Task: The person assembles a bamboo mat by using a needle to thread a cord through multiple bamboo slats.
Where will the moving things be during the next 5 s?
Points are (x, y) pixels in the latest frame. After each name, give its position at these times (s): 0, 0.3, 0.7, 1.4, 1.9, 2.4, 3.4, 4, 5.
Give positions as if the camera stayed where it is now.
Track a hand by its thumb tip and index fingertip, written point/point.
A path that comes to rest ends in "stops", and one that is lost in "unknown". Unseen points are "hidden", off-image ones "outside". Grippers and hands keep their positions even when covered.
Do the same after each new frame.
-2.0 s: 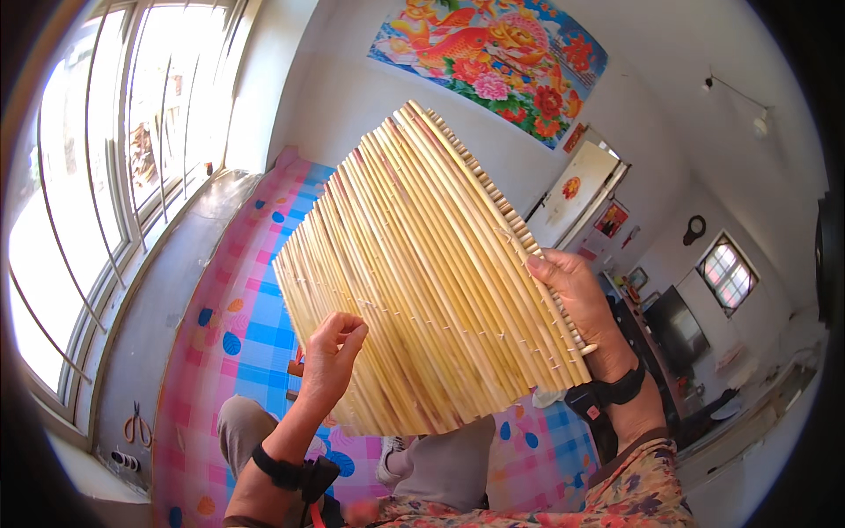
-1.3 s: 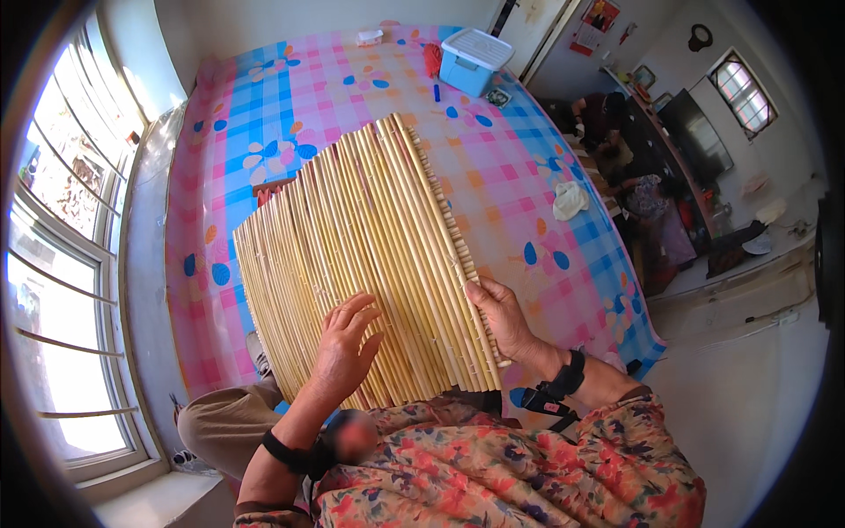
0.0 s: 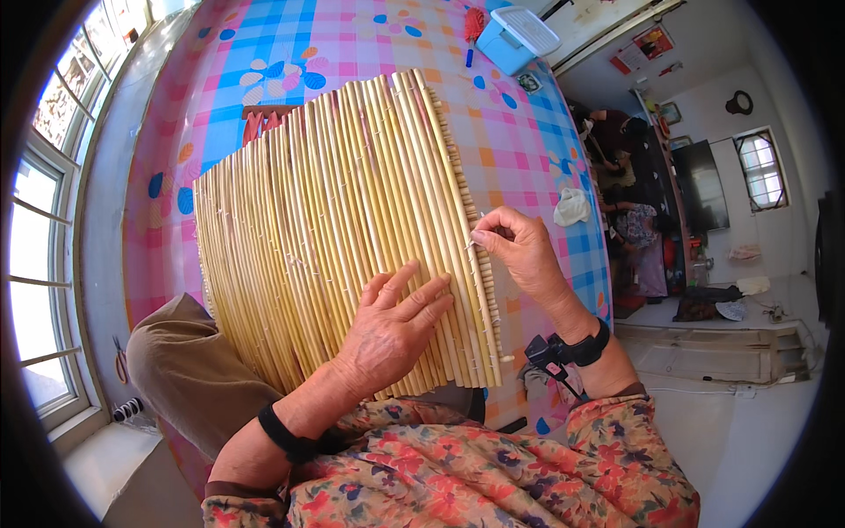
bamboo slat mat: (346, 235) (349, 233) (353, 231) (353, 231) (347, 235) (362, 227) (372, 228) (369, 227) (360, 230)
white cord: (471, 242) (475, 237) (476, 235) (469, 249) (468, 245) (463, 247) (452, 253) (445, 247) (457, 249)
left hand: (422, 328)/(445, 300) (423, 328)/(445, 300) (423, 329)/(445, 301) (441, 307)/(458, 278) (445, 304)/(458, 274) (459, 265)/(452, 237) (440, 243)/(439, 241) (426, 243)/(432, 241) (443, 246)/(441, 241)
right hand: (473, 238)/(476, 236) (482, 232)/(483, 234) (488, 240)/(489, 234) (472, 246)/(480, 243) (476, 244)/(479, 243) (460, 266)/(464, 252) (453, 264)/(456, 248) (472, 253)/(470, 242) (473, 254)/(478, 247)

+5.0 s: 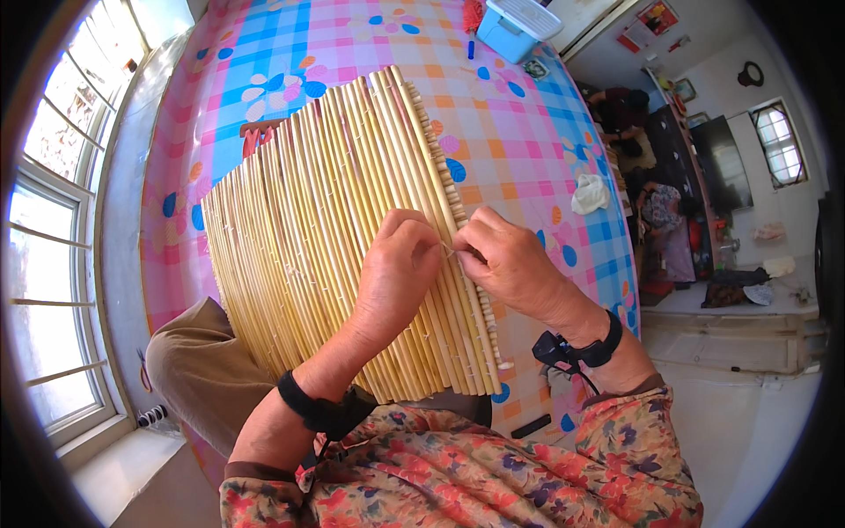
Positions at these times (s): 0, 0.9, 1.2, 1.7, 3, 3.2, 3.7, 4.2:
white cord: (448, 249) (456, 253) (453, 253) (457, 246) (453, 244) (461, 230) (470, 228) (459, 241)
left hand: (434, 247)/(430, 242) (439, 264)/(433, 260) (438, 267)/(432, 263) (438, 256)/(431, 254) (436, 249)/(428, 245) (437, 244)/(431, 242) (437, 249)/(431, 245) (431, 259)/(429, 253)
right hand: (465, 254)/(469, 247) (478, 257)/(473, 245) (471, 262)/(464, 241) (472, 242)/(476, 234) (464, 249)/(463, 237) (464, 240)/(469, 233) (482, 223)/(480, 219) (468, 248)/(456, 227)

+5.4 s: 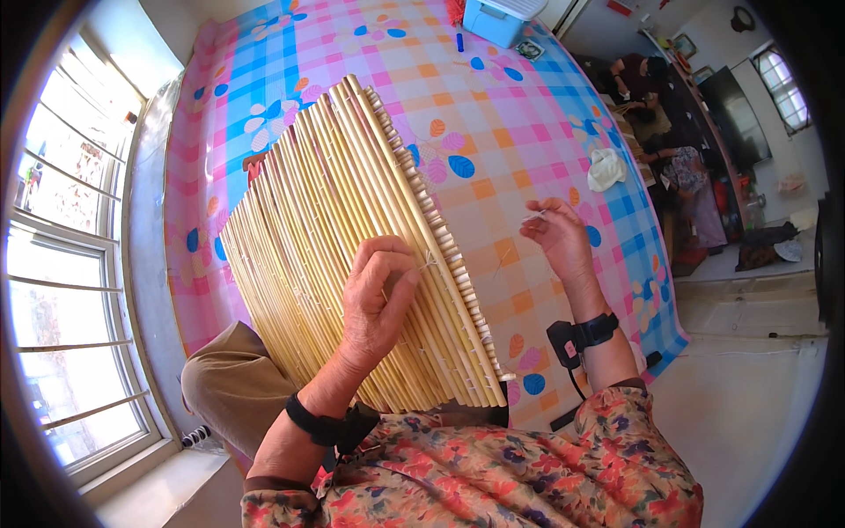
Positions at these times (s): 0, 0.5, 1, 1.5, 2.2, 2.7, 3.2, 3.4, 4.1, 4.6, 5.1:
bamboo slat mat: (347, 253) (349, 252) (346, 253) (344, 258) (338, 266) (343, 270) (328, 296) (302, 335) outside (340, 322) (327, 327)
white cord: (433, 260) (431, 257) (437, 252) (467, 229) (471, 207) hidden hidden hidden hidden (434, 362) (476, 325)
left hand: (411, 274)/(410, 270) (417, 272)/(415, 265) (416, 273)/(414, 260) (416, 270)/(431, 237) (408, 265)/(430, 234) (363, 197)/(414, 174) (337, 219)/(350, 214) (275, 288)/(290, 278) unknown
right hand: (539, 215)/(532, 203) (452, 259)/(440, 228) (453, 249)/(445, 258) (508, 195)/(498, 205) (500, 174)/(490, 190) (560, 250)/(558, 259) (424, 361)/(425, 299) (394, 408)/(377, 355) outside/(417, 518) (507, 367)/(487, 332) (629, 238)/(623, 236)

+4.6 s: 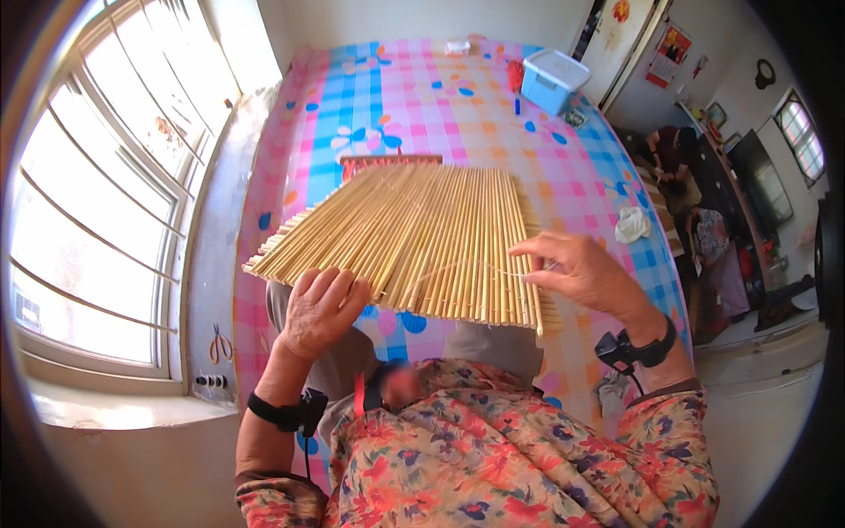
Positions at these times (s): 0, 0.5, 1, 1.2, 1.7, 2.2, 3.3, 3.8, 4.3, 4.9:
bamboo slat mat: (420, 242) (404, 259) (393, 263) (391, 261) (385, 262) (378, 265) (369, 264) stops
white cord: (482, 269) (510, 278) (468, 263) (441, 267) (436, 271) (409, 275) (365, 324) (353, 345) (361, 309) (349, 336)
metal needle: hidden hidden (534, 219) (441, 251) hidden hidden hidden hidden hidden hidden
left hand: (353, 299)/(361, 281) (349, 329)/(355, 312) (393, 370)/(396, 357) (400, 349)/(410, 367) (390, 346)/(397, 372) (373, 346)/(377, 329) (377, 347)/(379, 330) (375, 345)/(380, 343) (374, 342)/(379, 325) (373, 342)/(384, 340)
right hand: (531, 277)/(518, 251) (612, 208)/(608, 206) (536, 201)/(532, 197) (489, 228)/(484, 222) (458, 244)/(452, 239) (400, 330)/(398, 320) (370, 297)/(375, 313) (336, 312)/(351, 334) (355, 240)/(360, 270) (317, 298)/(332, 323)

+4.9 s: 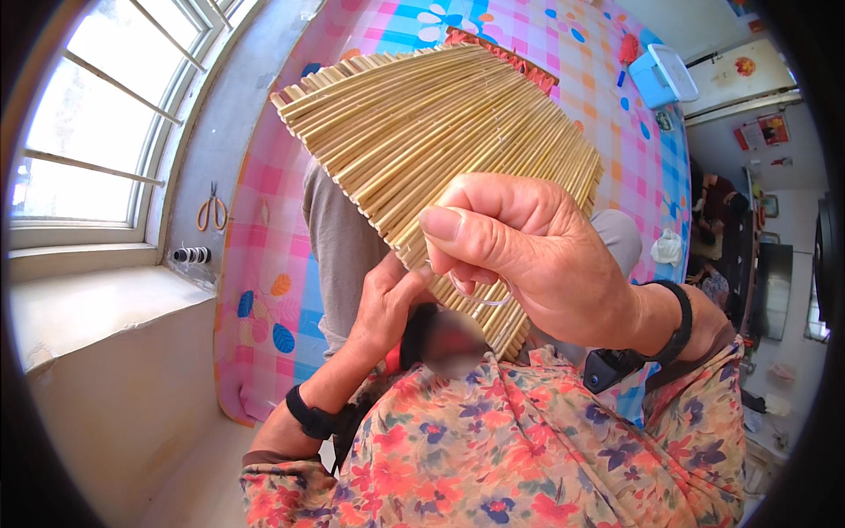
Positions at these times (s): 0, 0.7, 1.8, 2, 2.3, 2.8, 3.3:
bamboo slat mat: (442, 161) (451, 173) (459, 165) stops
white cord: (478, 297) (554, 226) (591, 264) (551, 213) (510, 239) (530, 253) (559, 179)
metal needle: hidden (586, 172) (579, 234) (577, 247) hidden hidden hidden
left hand: (426, 268)/(435, 269) (396, 265)/(411, 267) (555, 286)/(575, 259) (491, 240)/(506, 233) (408, 265)/(408, 265) (433, 325)/(433, 322) (381, 286)/(393, 286)
right hand: (441, 212)/(444, 261) (664, 201)/(661, 215) (627, 255)/(616, 248) (623, 214)/(615, 209) (615, 209)/(614, 208) (658, 148)/(655, 143) (718, 79)/(718, 55)

